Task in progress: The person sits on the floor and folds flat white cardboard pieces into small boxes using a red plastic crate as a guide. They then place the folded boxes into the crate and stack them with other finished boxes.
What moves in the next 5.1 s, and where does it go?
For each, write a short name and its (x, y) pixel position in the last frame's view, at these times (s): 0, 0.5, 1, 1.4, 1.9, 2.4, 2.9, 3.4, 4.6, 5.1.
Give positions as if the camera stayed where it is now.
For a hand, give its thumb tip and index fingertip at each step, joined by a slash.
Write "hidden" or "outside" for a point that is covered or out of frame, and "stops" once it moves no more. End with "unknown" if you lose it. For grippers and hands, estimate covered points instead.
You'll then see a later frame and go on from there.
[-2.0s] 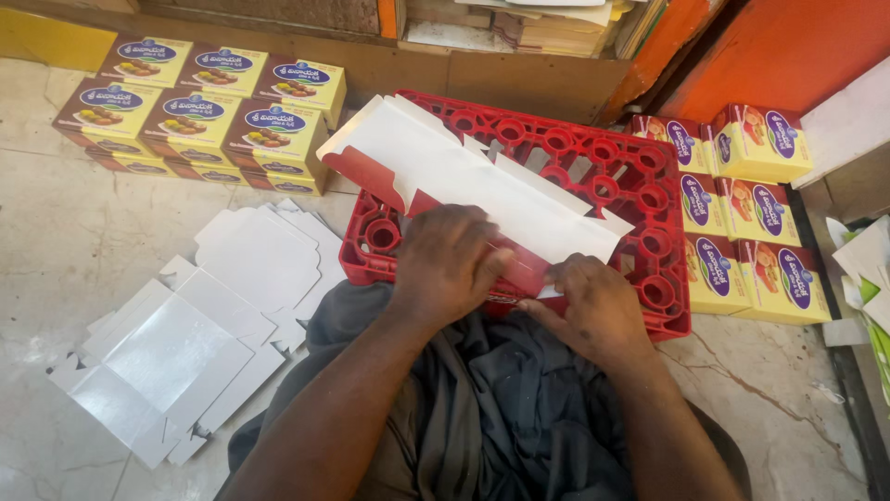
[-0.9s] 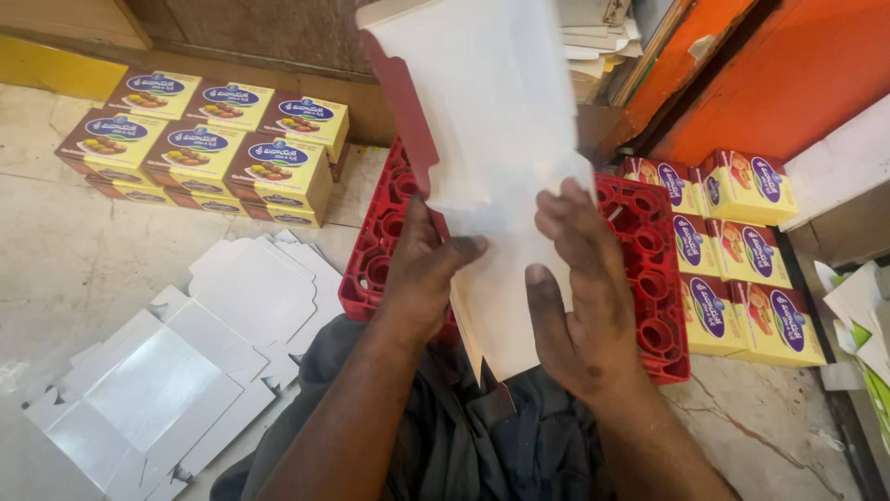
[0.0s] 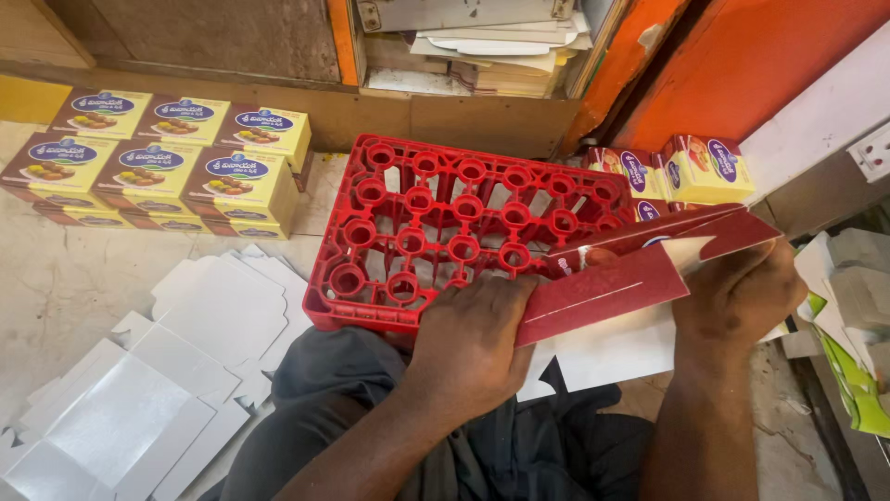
yellow and maroon folding sweet box: (633, 292) (576, 267) (582, 270) (617, 247) (533, 271) (481, 228) (451, 275) (503, 233) (422, 203) (449, 216)
left hand: (534, 332)/(530, 277) (490, 292)/(490, 267) (522, 304)/(489, 256) (495, 285)/(490, 251) (493, 285)/(514, 289) (486, 307)/(490, 289) (531, 319)/(511, 299) (404, 240)/(336, 191) (476, 286)/(470, 262) (485, 293)/(478, 275)
right hand: (760, 233)/(714, 230) (621, 227)/(657, 185) (670, 237)/(668, 255) (729, 223)/(705, 211) (612, 242)/(620, 223) (562, 347)/(489, 304) (580, 263)/(586, 253) (596, 268)/(605, 237) (571, 268)/(578, 266) (565, 278)/(573, 273)

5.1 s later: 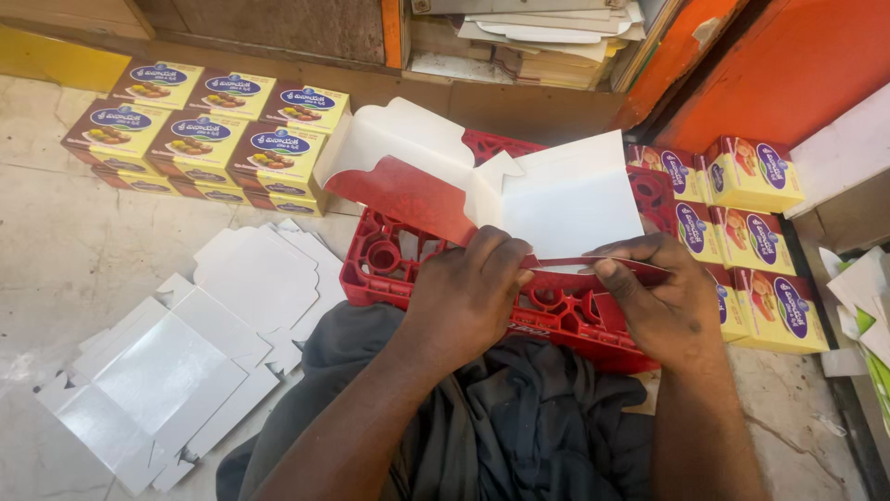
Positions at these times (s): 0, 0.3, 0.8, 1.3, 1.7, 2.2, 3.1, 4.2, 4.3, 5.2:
yellow and maroon folding sweet box: (494, 195) (499, 203) (512, 241) (489, 273) (475, 308) (487, 321) (499, 332) (454, 173) (487, 158) (614, 176)
left hand: (527, 270)/(523, 252) (532, 291)/(521, 277) (537, 356)/(529, 313) (494, 257)/(491, 213) (470, 236)/(464, 230) (489, 256)/(495, 247) (507, 268)/(505, 263) (532, 278)/(514, 235) (524, 275)/(522, 236) (514, 251)/(512, 234)
right hand: (604, 264)/(612, 260) (586, 272)/(597, 266) (611, 241)/(661, 193) (582, 260)/(581, 252) (576, 266)/(571, 256) (575, 284)/(562, 271) (558, 277)/(565, 265) (593, 263)/(577, 243) (603, 253)/(585, 224) (636, 224)/(621, 207)

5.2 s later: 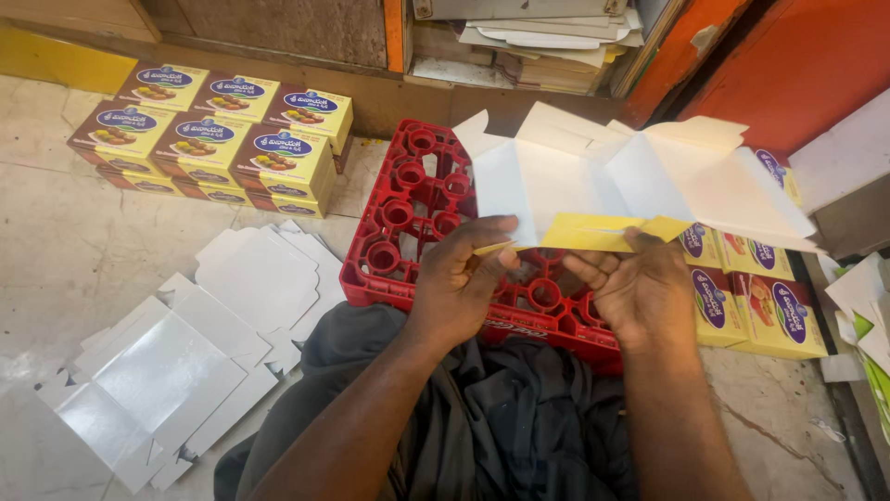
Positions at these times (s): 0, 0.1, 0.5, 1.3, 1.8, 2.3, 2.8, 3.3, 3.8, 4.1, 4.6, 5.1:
yellow and maroon folding sweet box: (612, 181) (604, 183) (600, 201) (637, 185) (630, 183) (543, 188) (445, 161) (451, 166) (465, 163) (474, 163) (458, 202) (474, 188)
left hand: (512, 254)/(511, 238) (504, 250)/(494, 230) (505, 258)/(496, 237) (516, 278)/(524, 245) (467, 227)/(457, 201) (505, 282)/(454, 205) (472, 243)/(412, 206) (479, 243)/(426, 210) (484, 255)/(429, 208) (488, 258)/(435, 209) (412, 204)/(386, 189) (441, 210)/(407, 197)
right hand: (634, 228)/(619, 212) (613, 232)/(596, 219) (561, 256)/(581, 224) (562, 259)/(621, 216) (648, 278)/(634, 211) (657, 232)/(658, 213) (524, 271)/(530, 266) (540, 260)/(554, 259) (526, 265)/(534, 259) (516, 272)/(532, 262) (517, 283)/(530, 263) (537, 257)/(586, 216)

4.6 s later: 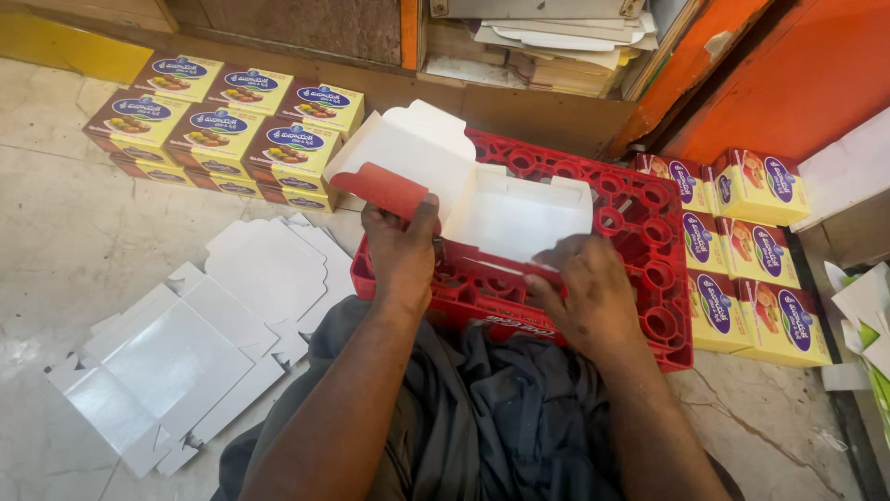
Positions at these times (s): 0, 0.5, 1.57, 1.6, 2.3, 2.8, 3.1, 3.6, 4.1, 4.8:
yellow and maroon folding sweet box: (473, 198) (489, 184) (506, 192) (516, 195) (563, 191) (531, 197) (549, 237) (543, 220) (538, 219) (530, 214)
left hand: (427, 198)/(401, 183) (457, 204)/(422, 192) (479, 222)/(436, 198) (489, 228)/(441, 193) (524, 264)/(537, 221) (506, 253)/(502, 229) (514, 275)/(503, 255) (527, 278)/(527, 248) (519, 264)/(514, 250) (501, 251)/(504, 234)
right hand: (529, 280)/(543, 260) (550, 255)/(600, 215) (535, 267)/(603, 227) (539, 264)/(610, 225) (558, 262)/(634, 215) (596, 244)/(584, 249) (608, 261)/(632, 212) (590, 265)/(600, 233) (584, 263)/(590, 238) (576, 255)/(590, 219)

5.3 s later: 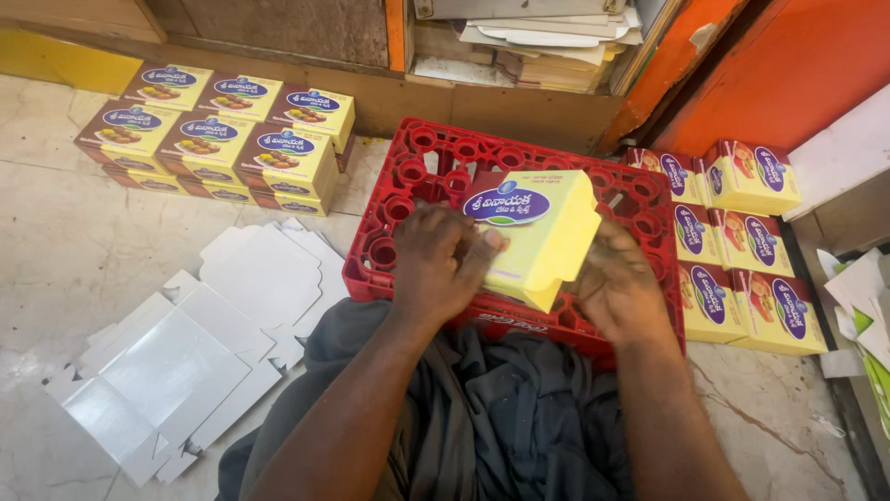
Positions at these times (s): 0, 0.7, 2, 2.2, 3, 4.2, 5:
yellow and maroon folding sweet box: (531, 232) (520, 244) (531, 241) (531, 230) (522, 219) (683, 170) (682, 168)
left hand: (494, 235)/(471, 243) (524, 255)/(509, 212) (508, 242)/(501, 218) (493, 252)/(483, 214) (482, 237)/(481, 216) (500, 259)/(490, 239) (508, 261)/(494, 244)
right hand: (592, 246)/(578, 220) (541, 278)/(604, 196) (555, 266)/(608, 201) (595, 247)/(632, 204) (529, 275)/(559, 220) (675, 200)/(686, 186) (689, 207)/(696, 201)

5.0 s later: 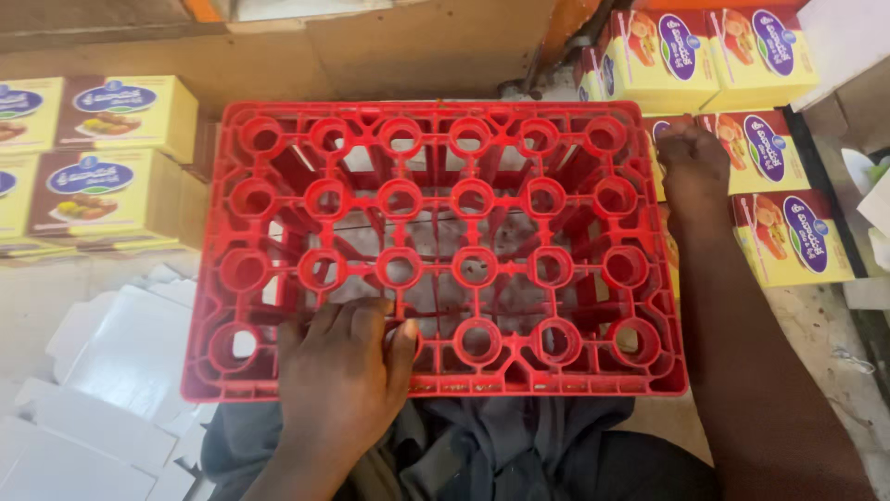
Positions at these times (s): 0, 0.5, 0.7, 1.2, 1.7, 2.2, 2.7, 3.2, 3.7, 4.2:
flat white cardboard box blank: (90, 411) (90, 411) (90, 411) (115, 434) outside (329, 252) (440, 230) (415, 212) (409, 205) (409, 198)
left hand: (408, 327)/(381, 309) (296, 331)/(289, 335) (130, 330)/(105, 327) (220, 391)/(157, 367) outside (327, 464)/(327, 453) (361, 448)/(352, 394) (390, 390)/(375, 391) (387, 373)/(346, 318) (368, 358)/(325, 302)
right hand: (662, 140)/(671, 126) (369, 370)/(373, 318) (351, 406)/(345, 352) (356, 390)/(348, 346) (351, 396)/(347, 358) (565, 294)/(585, 278) (459, 388)/(464, 311) (457, 391)/(462, 343) (422, 379)/(441, 355) (397, 438)/(394, 368)

